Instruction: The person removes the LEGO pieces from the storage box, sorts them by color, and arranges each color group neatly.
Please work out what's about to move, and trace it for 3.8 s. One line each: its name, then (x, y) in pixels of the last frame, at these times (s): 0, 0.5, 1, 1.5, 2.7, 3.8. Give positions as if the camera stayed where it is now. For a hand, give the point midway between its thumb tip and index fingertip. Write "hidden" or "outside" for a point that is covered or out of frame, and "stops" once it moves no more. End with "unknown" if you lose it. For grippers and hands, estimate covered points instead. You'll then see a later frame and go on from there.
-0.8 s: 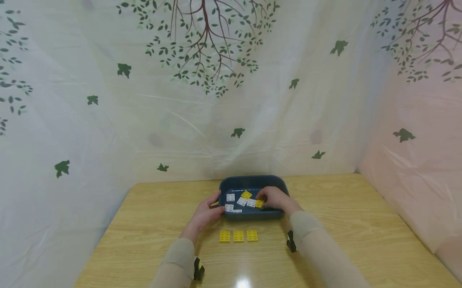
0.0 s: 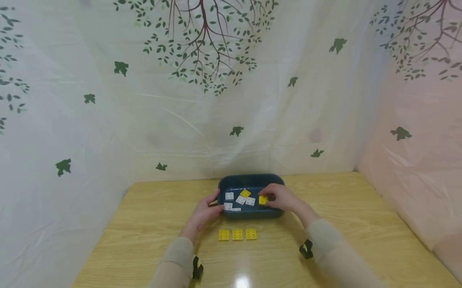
yellow LEGO piece: (263, 200) (267, 206) (268, 222) (268, 234) (270, 243) (266, 234)
right hand: (263, 199) (266, 206) (268, 221) (268, 232) (269, 242) (267, 236)

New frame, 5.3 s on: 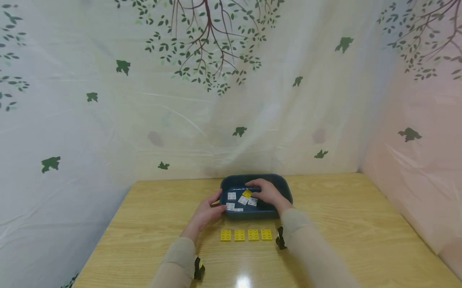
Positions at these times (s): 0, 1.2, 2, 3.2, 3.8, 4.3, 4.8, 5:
yellow LEGO piece: (247, 194) (248, 197) (249, 204) (253, 205) (255, 205) (267, 205) (273, 211) (274, 217)
right hand: (249, 190) (249, 195) (251, 201) (253, 202) (256, 203) (268, 204) (275, 211) (276, 217)

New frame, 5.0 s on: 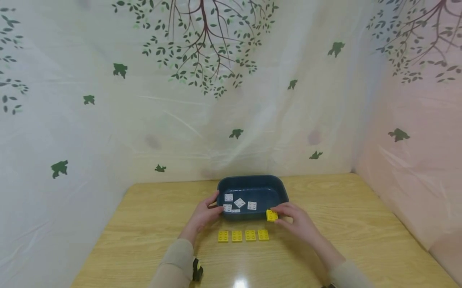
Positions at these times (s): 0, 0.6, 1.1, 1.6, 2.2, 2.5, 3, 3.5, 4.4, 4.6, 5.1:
yellow LEGO piece: (272, 215) (279, 227) (280, 233) (276, 235) stops
right hand: (273, 216) (281, 226) (283, 232) (277, 234) (278, 235) (278, 235) (271, 215) (260, 199) (252, 200) (251, 203) (252, 206)

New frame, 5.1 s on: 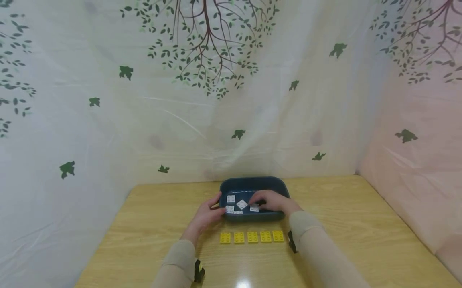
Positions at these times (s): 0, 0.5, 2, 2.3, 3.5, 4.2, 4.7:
white LEGO piece: (254, 208) (255, 205) (259, 200) (262, 204) (246, 231) (235, 254) (231, 263)
right hand: (254, 206) (256, 204) (260, 201) (262, 205) (246, 234) (234, 257) (231, 268)

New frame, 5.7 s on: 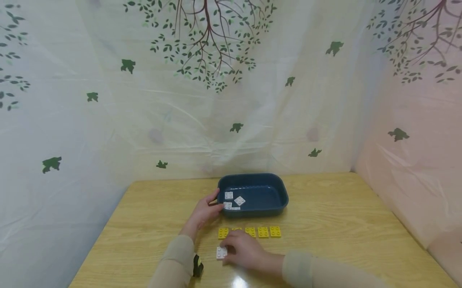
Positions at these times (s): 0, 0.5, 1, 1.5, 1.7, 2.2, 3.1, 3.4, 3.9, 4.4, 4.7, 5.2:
white LEGO piece: (240, 201) (240, 201) (240, 201) (240, 201) (240, 201) (240, 201) (237, 192) (238, 192) (238, 191) (240, 187) (244, 188) (246, 197)
left hand: (222, 196) (223, 198) (222, 197) (222, 194) (221, 192) (221, 187) (221, 185) unknown
right hand: (221, 254) (229, 234) (238, 207) (238, 193) (238, 191) (236, 186) (237, 191) (238, 192) (239, 191) (241, 187) (244, 189) (247, 198)

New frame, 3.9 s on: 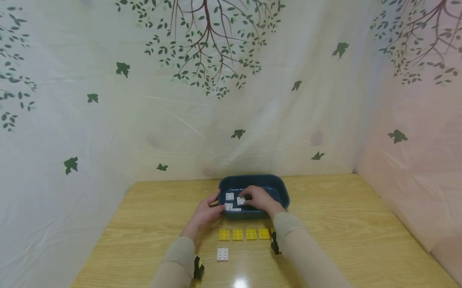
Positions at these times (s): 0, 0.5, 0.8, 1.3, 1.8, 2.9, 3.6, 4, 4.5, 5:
white LEGO piece: (241, 201) (243, 197) (248, 198) (252, 209) (252, 225) (240, 255) (238, 261) (238, 259) (239, 262) (242, 265)
right hand: (242, 200) (245, 197) (249, 199) (253, 210) (252, 226) (240, 255) (238, 261) (238, 260) (240, 262) (244, 236)

